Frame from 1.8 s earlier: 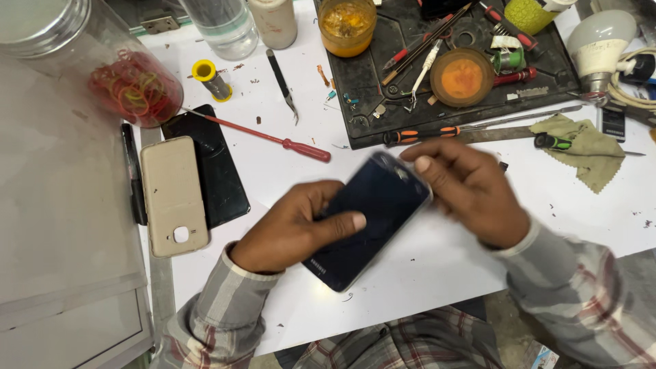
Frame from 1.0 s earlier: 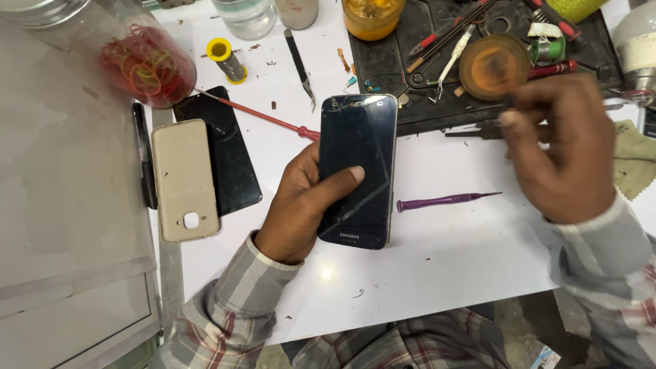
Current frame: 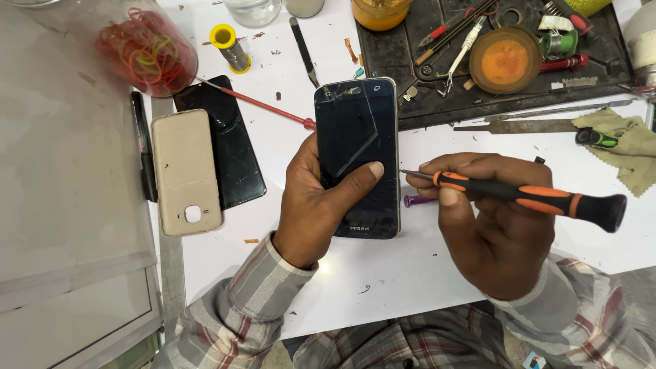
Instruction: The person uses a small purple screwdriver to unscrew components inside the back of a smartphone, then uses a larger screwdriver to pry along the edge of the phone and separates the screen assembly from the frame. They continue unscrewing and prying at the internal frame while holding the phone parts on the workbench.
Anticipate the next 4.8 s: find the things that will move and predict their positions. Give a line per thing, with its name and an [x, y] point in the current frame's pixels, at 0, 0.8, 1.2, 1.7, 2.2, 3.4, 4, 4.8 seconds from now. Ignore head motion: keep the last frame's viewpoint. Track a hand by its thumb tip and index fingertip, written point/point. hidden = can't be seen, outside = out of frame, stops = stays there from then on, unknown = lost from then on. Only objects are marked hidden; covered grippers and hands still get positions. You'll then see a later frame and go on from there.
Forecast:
smartphone body frame: [359, 158] [377, 176] [365, 176] [364, 174] [360, 163] stops
cracked phone screen assembly with copper backing: [357, 158] [374, 176] [363, 176] [362, 173] [359, 163] stops
orange and black screwdriver: [515, 194] [506, 150] [650, 123] [649, 154] [618, 175] [500, 232] [476, 240] [508, 208]
left hand: [376, 169]/[365, 138] [382, 186]/[385, 149] [376, 189]/[381, 154] [375, 185]/[378, 151] [370, 179]/[366, 139] [386, 187]/[371, 139] stops
right hand: [451, 191]/[475, 163] [446, 168]/[445, 155] [584, 132]/[603, 122] [629, 154]/[638, 152] [566, 168]/[585, 156] [437, 215]/[454, 194] [422, 212]/[439, 191] [454, 199]/[466, 175]

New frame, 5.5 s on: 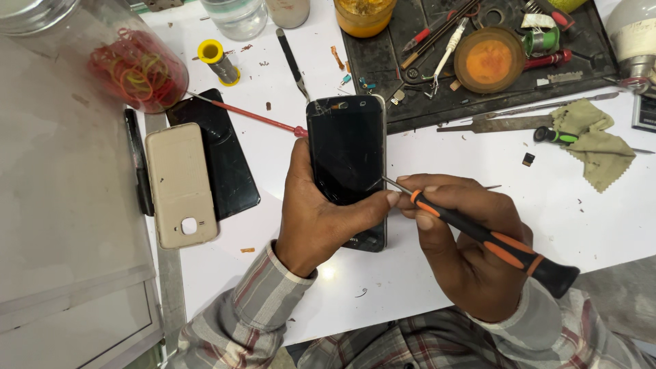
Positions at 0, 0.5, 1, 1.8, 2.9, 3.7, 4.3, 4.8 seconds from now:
smartphone body frame: [350, 172] [352, 174] [372, 180] [387, 188] [397, 203] stops
cracked phone screen assembly with copper backing: [347, 172] [350, 174] [371, 179] [386, 187] [396, 201] stops
orange and black screwdriver: [480, 233] [486, 231] [560, 176] [510, 179] [549, 127] [542, 125] [535, 131] [517, 155]
left hand: [391, 198]/[350, 145] [397, 196]/[344, 139] [409, 210]/[347, 147] [413, 221]/[356, 162] [422, 239]/[366, 179] [418, 241]/[369, 183] [419, 244]/[366, 188] [418, 239]/[364, 187]
right hand: [424, 214]/[435, 192] [430, 215]/[440, 192] [509, 166]/[526, 145] [454, 172]/[468, 148] [514, 136]/[497, 133] [512, 133]/[492, 133] [504, 145]/[486, 143] [479, 165]/[468, 148]

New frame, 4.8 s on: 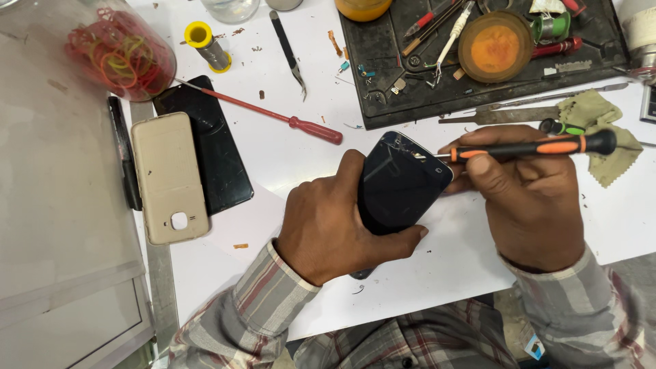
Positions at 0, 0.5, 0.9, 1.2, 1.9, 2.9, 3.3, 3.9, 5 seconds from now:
smartphone body frame: [396, 200] [392, 192] [373, 179] [357, 159] [345, 149] [339, 153] [337, 156] [338, 155] [357, 167]
cracked phone screen assembly with copper backing: [395, 198] [391, 190] [372, 179] [356, 159] [344, 149] [337, 154] [334, 156] [330, 154] [352, 166]
orange and black screwdriver: [523, 150] [557, 136] [545, 153] [527, 184] [501, 223] [478, 244] [477, 261] [468, 273] [527, 218]
left hand: [417, 235]/[362, 181] [420, 228]/[358, 175] [371, 166]/[363, 148] [344, 149]/[352, 130] [343, 144]/[340, 119] [382, 172]/[340, 143] [382, 175]/[333, 148] [379, 173]/[330, 143] [394, 194]/[345, 143]
right hand: [482, 160]/[471, 141] [531, 136]/[512, 136] [504, 157]/[493, 146] [477, 185]/[463, 178] [449, 216]/[452, 192] [429, 231]/[429, 205] [418, 238]/[423, 213] [412, 241]/[420, 223] [467, 197]/[479, 172]

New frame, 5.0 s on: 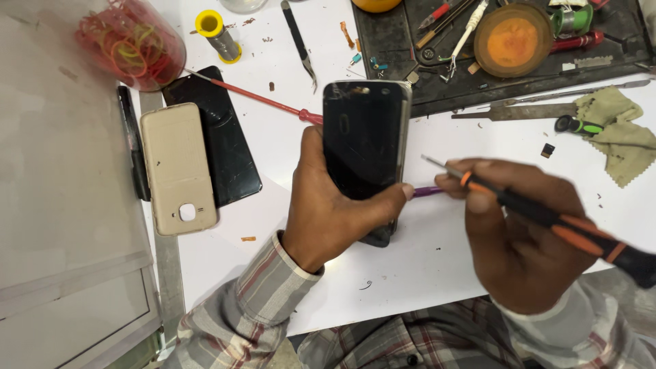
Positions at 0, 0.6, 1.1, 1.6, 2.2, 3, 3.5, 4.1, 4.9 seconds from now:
smartphone body frame: [367, 162] [387, 173] [387, 174] [387, 176] [386, 178] [382, 178] [381, 176] [388, 184] [393, 183]
cracked phone screen assembly with copper backing: [362, 161] [385, 173] [386, 174] [386, 176] [384, 177] [380, 178] [379, 176] [386, 182] [390, 182]
orange and black screwdriver: [543, 217] [570, 170] [563, 177] [556, 182] [575, 132] [549, 205] [536, 204] [456, 173] [514, 170]
left hand: [404, 190]/[355, 137] [420, 214]/[368, 151] [419, 214]/[369, 156] [414, 215]/[366, 157] [415, 214]/[371, 148] [412, 217]/[371, 157] [412, 213]/[370, 152] [416, 221]/[388, 149] [420, 220]/[391, 146]
right hand: [480, 194]/[494, 168] [512, 155]/[517, 131] [485, 159]/[496, 138] [481, 163]/[497, 141] [513, 132]/[508, 120] [479, 172]/[500, 146] [473, 172]/[494, 149] [428, 195]/[423, 208] [500, 158]/[456, 178]

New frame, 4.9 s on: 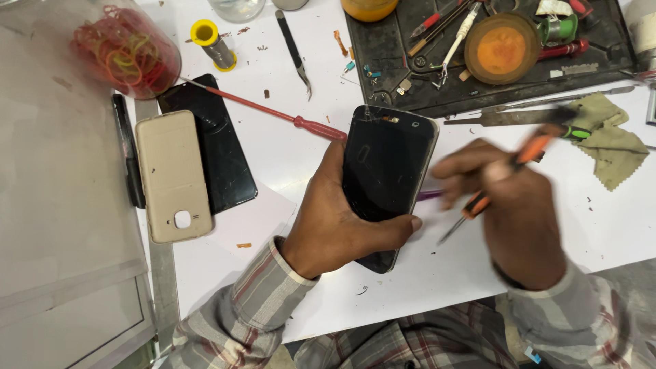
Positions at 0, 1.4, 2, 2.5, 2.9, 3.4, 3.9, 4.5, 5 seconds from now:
smartphone body frame: [387, 189] [381, 184] [380, 188] [387, 191] [391, 198] [392, 202] [367, 184] [384, 183] [401, 178]
cracked phone screen assembly with copper backing: [384, 188] [380, 183] [377, 187] [383, 189] [382, 194] [370, 195] [349, 181] [351, 178] [346, 172]
orange and black screwdriver: [505, 174] [532, 203] [501, 171] [520, 220] [520, 222] [517, 203] [508, 174] [427, 212] [452, 200]
left hand: [415, 225]/[386, 152] [412, 216]/[361, 167] [411, 215]/[374, 158] [416, 216]/[383, 155] [412, 206]/[377, 142] [390, 193]/[373, 167] [360, 169]/[362, 143] [358, 164]/[365, 138] [334, 154]/[378, 154]
right hand: [492, 163]/[449, 183] [456, 192]/[461, 174] [481, 174]/[457, 164] [457, 211]/[452, 192] [454, 212]/[449, 195] [464, 198]/[453, 184] [474, 182]/[459, 197] [398, 228]/[423, 244] [421, 222]/[453, 241]

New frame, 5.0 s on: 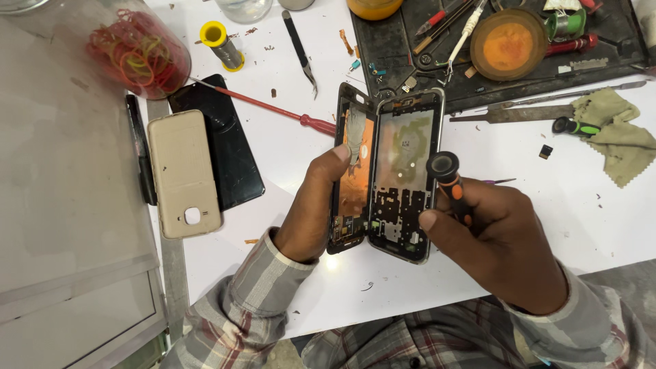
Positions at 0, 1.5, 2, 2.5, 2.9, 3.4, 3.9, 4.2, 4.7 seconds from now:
smartphone body frame: [406, 175] [438, 160] [442, 159] [450, 158] [404, 241] [410, 224] [411, 200] [415, 192] [413, 192]
cracked phone screen assembly with copper backing: [352, 169] [356, 162] [351, 159] [290, 136] [269, 139] [285, 146] [302, 166] [317, 184] [314, 187]
orange and black screwdriver: [457, 197] [492, 179] [497, 177] [504, 175] [448, 236] [457, 220] [449, 202] [468, 185] [491, 162]
small purple screwdriver: [490, 182] [490, 182] [490, 182] [490, 182] [490, 182] [473, 176] [484, 157] [491, 137] [492, 134]
left hand: [339, 151]/[383, 151] [343, 156]/[366, 151] [339, 150]/[372, 140] [279, 129]/[294, 105] [250, 129]/[264, 101] [270, 140]/[273, 118] [287, 148]/[299, 131] [309, 170]/[323, 149] [306, 165]/[307, 128]
right hand: [427, 219]/[458, 237] [477, 200]/[461, 193] [482, 200]/[465, 193] [489, 199]/[480, 204] [446, 252]/[454, 262] [451, 235]/[463, 250] [448, 217]/[467, 226] [455, 197]/[475, 211] [480, 168]/[486, 170]

